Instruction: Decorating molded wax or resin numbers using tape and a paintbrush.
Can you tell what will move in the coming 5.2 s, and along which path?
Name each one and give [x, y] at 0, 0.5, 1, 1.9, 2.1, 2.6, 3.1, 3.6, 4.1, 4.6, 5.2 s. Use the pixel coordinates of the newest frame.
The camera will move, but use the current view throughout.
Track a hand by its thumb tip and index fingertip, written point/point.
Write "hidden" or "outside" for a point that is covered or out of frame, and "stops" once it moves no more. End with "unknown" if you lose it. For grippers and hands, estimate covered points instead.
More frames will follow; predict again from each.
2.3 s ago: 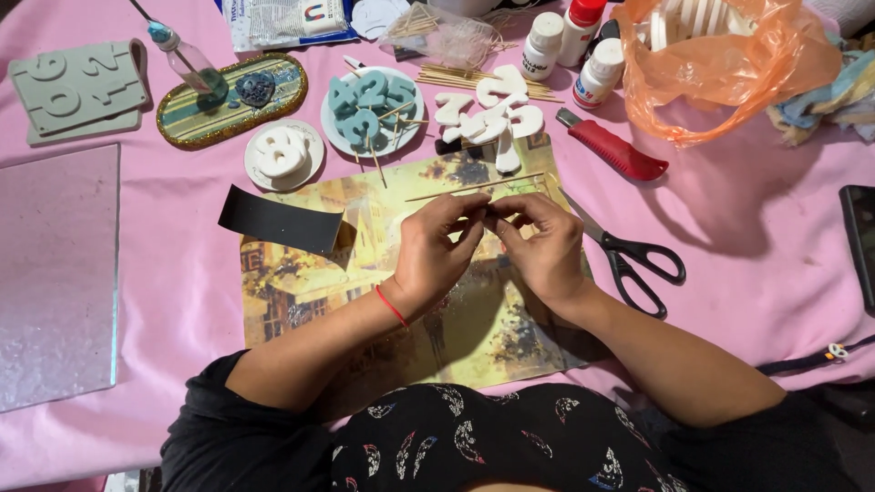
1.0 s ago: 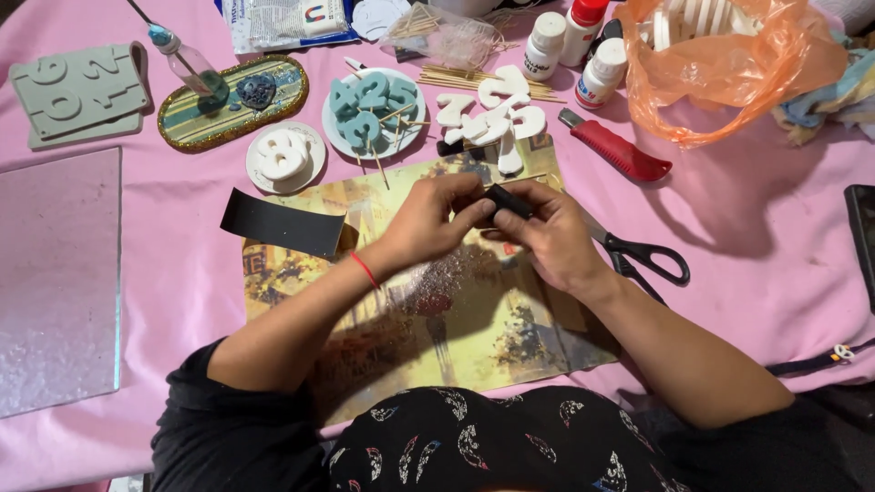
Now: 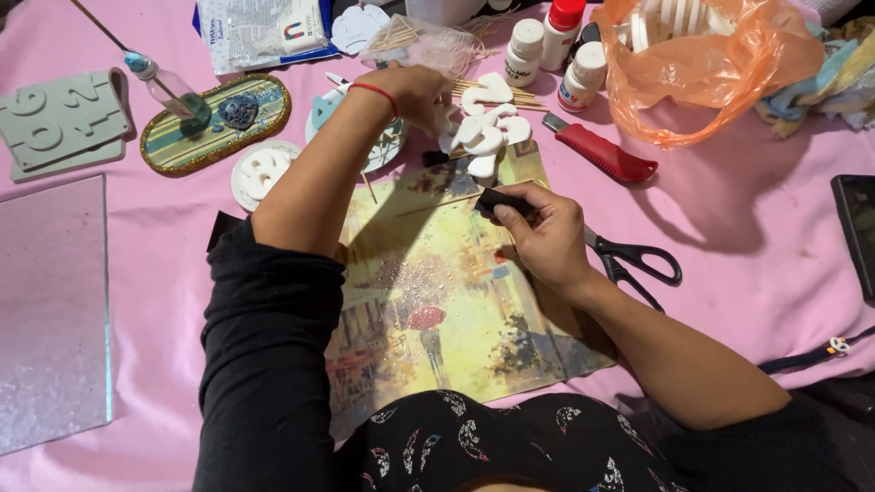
small folded piece of black sandpaper: [503, 204] [483, 196] [425, 224] [400, 251] [395, 258] hidden hidden hidden [399, 254] [415, 249] [418, 223]
white molded number 7: [446, 123] [444, 215] [401, 259] [390, 264] [382, 257] [388, 259] [391, 264] [387, 257] [386, 263] [387, 269] [391, 263]
left hand: [431, 140]/[442, 113] [443, 259]/[443, 234] [400, 262]/[407, 238] [387, 269]/[393, 240] [389, 278]/[399, 234] [398, 290]/[395, 231] [400, 295]/[396, 238] [397, 285]/[391, 230] [401, 292]/[396, 235] [394, 293]/[407, 242] [403, 285]/[397, 230]
right hand: [500, 214]/[492, 192] [483, 208]/[488, 193] [417, 235]/[406, 229] [411, 268]/[403, 266] [401, 258]/[387, 267] [406, 257]/[387, 257] [443, 233]/[416, 222] [441, 215]/[410, 217] [419, 239]/[392, 261] [431, 245]/[401, 257] [432, 233]/[415, 224]

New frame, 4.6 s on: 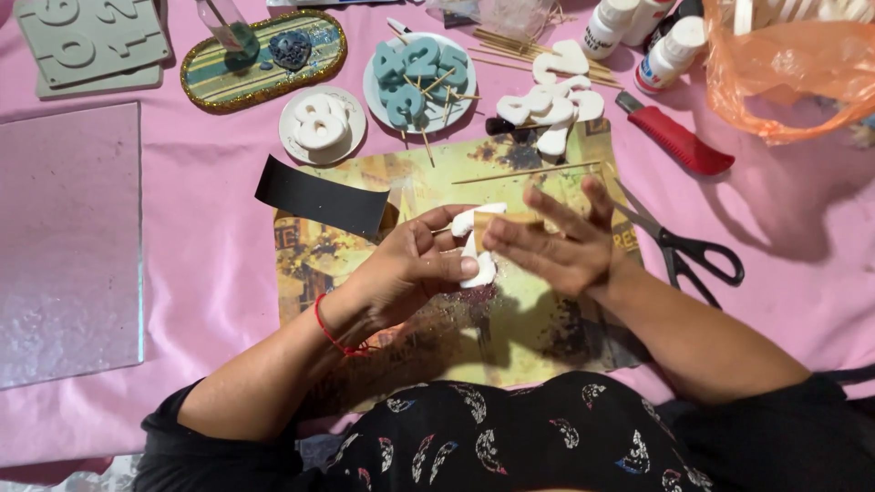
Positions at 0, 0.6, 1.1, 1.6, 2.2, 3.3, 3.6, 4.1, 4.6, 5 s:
small folded piece of black sandpaper: [489, 223] [507, 196] [495, 223] [482, 250] [484, 245] hidden hidden hidden [509, 188] [473, 238]
white molded number 7: [474, 242] [477, 236] [472, 232] [459, 234] [460, 234] [481, 265] [483, 268] [477, 264] [475, 250] [443, 224]
left hand: [475, 267]/[481, 215] [478, 260]/[476, 201] [466, 236]/[469, 227] [458, 243]/[461, 232] [459, 243]/[463, 232] [467, 269]/[479, 260] [472, 275]/[481, 266] [468, 271]/[477, 257] [466, 256]/[470, 245] [453, 224]/[458, 228]
right hand: [506, 221]/[476, 231] [520, 209]/[504, 197] [531, 212]/[504, 206] [507, 237]/[475, 253] [506, 234]/[478, 250] [509, 214]/[484, 220] [508, 199]/[491, 199] [510, 254]/[491, 235] [522, 189]/[516, 169] [487, 243]/[472, 241]

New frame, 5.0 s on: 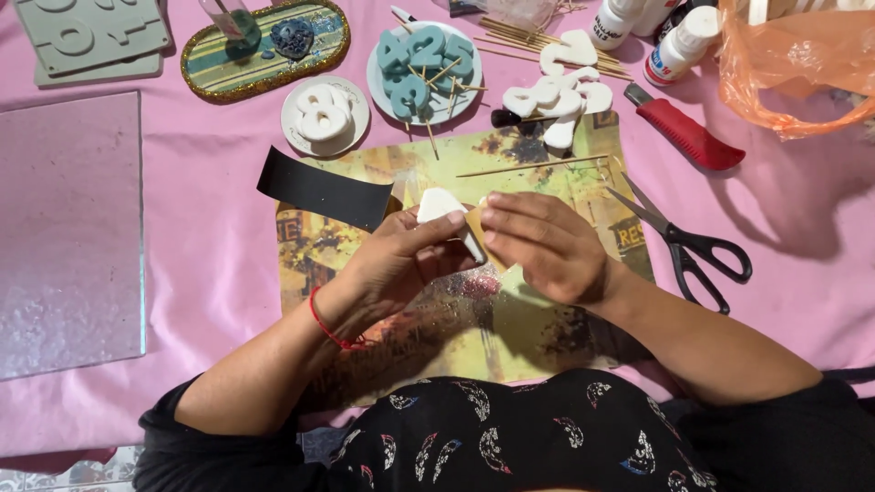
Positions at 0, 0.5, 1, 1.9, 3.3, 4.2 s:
white molded number 7: [448, 216] [457, 223] [464, 229] [458, 229] [456, 230] [462, 224]
left hand: [459, 217]/[464, 220] [469, 241]/[469, 227] [469, 244]/[465, 235] [470, 245]/[466, 234] [468, 254]/[459, 243] [459, 252]/[457, 227]
right hand: [493, 236]/[479, 234] [505, 228]/[495, 233] [521, 218]/[510, 217] [493, 238]/[487, 232] [484, 263]/[477, 256] [493, 236]/[489, 228]

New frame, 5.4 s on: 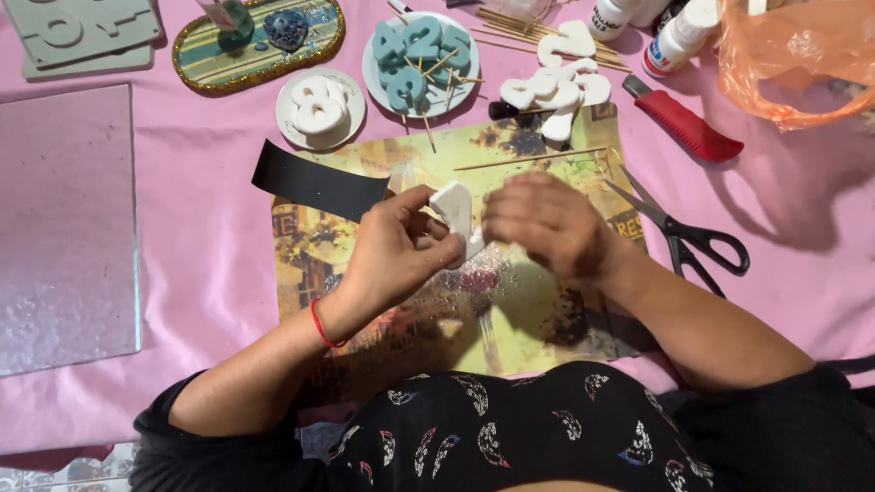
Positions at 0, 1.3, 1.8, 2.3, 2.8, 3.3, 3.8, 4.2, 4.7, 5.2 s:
small folded piece of black sandpaper: hidden hidden hidden hidden hidden hidden hidden [516, 177] [495, 200] [495, 211]
white molded number 7: [458, 217] [457, 217] [453, 212] [460, 215] [468, 218] [458, 206] [452, 216] [461, 223] [452, 206] [448, 200]
left hand: [456, 243]/[452, 212] [453, 238]/[453, 209] [453, 232]/[449, 205] [456, 239]/[456, 211] [453, 241]/[466, 214] [456, 233]/[454, 209] [460, 230]/[453, 212] [457, 242]/[447, 209] [452, 228]/[462, 194] [465, 226]/[470, 214]
right hand: [482, 228]/[478, 222] [504, 225]/[483, 220] [493, 227]/[484, 224] [486, 219]/[485, 219] [511, 193]/[487, 215] [522, 191]/[488, 211] [485, 241]/[479, 243] [526, 175]/[527, 158] [492, 218]/[490, 189] [487, 229]/[482, 201]

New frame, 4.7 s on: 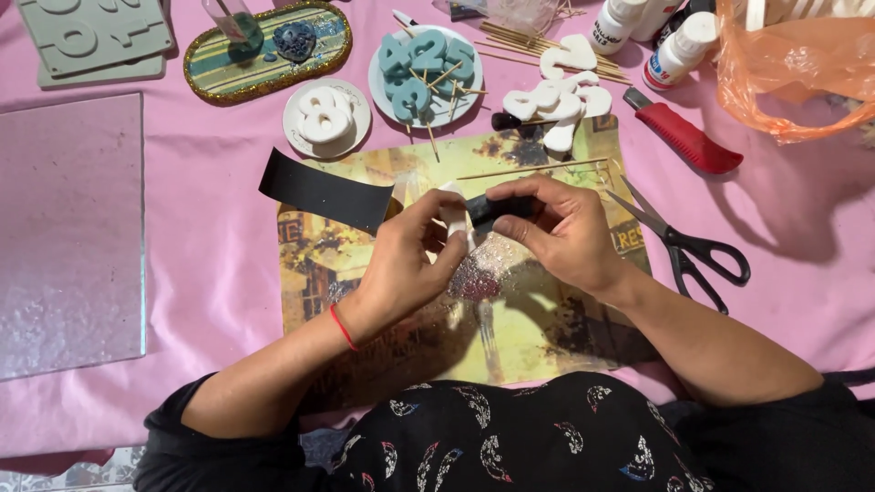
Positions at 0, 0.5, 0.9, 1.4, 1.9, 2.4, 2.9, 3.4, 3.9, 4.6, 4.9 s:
small folded piece of black sandpaper: [498, 209] [498, 220] [486, 233] [491, 221] [492, 218] [483, 240] [471, 248] hidden hidden hidden hidden
white molded number 7: [455, 215] [452, 209] [469, 245] [457, 213] [457, 211] [465, 215] stops
left hand: [456, 237]/[466, 204] [468, 235]/[473, 223] [474, 237]/[479, 241] [474, 227]/[474, 222] [462, 239]/[432, 161] [462, 241]/[452, 240] [454, 243]/[451, 237] stops
right hand: [495, 227]/[493, 199] [489, 237]/[485, 211] [504, 222]/[490, 227] [498, 221]/[496, 216] [527, 214]/[513, 220] [501, 239]/[495, 236] [479, 244]/[491, 248] [472, 236]/[489, 246] [472, 241]/[488, 244] [479, 250]/[493, 249] [490, 236]/[501, 238]

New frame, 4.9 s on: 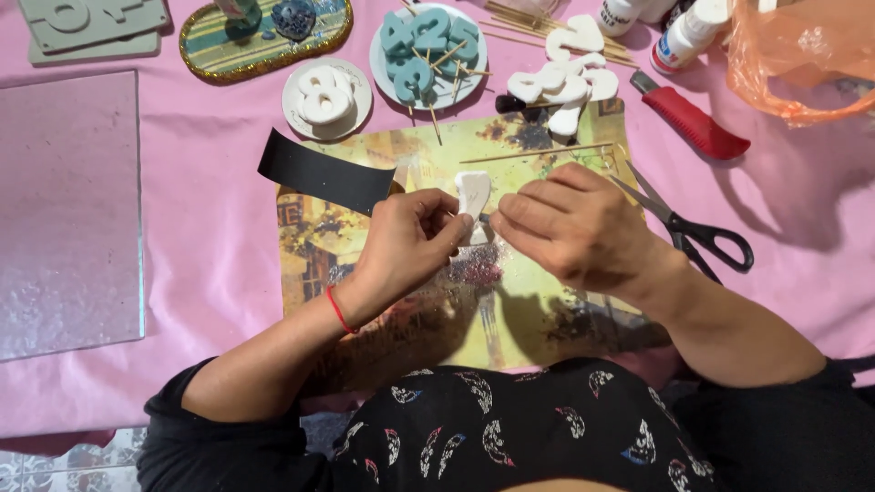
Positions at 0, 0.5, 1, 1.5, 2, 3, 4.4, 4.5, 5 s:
small folded piece of black sandpaper: hidden hidden hidden hidden hidden hidden [505, 201] [489, 202] [475, 204]
white molded number 7: [473, 200] [473, 199] [473, 201] [473, 200] [471, 200] [471, 199] [443, 211] stops
left hand: [459, 219]/[456, 214] [460, 218]/[457, 213] [459, 219]/[459, 215] [459, 221]/[456, 215] [461, 219]/[456, 214] [461, 219]/[459, 214] [470, 225]/[449, 212] [470, 226]/[447, 217] [477, 224]/[451, 219]
right hand: [498, 215]/[508, 218] [480, 217]/[497, 227] [478, 220]/[493, 227] [478, 222]/[494, 226] [481, 228]/[496, 235] [490, 204]/[499, 212] [521, 214]/[532, 204] [499, 216]/[507, 213] [488, 216]/[493, 222]

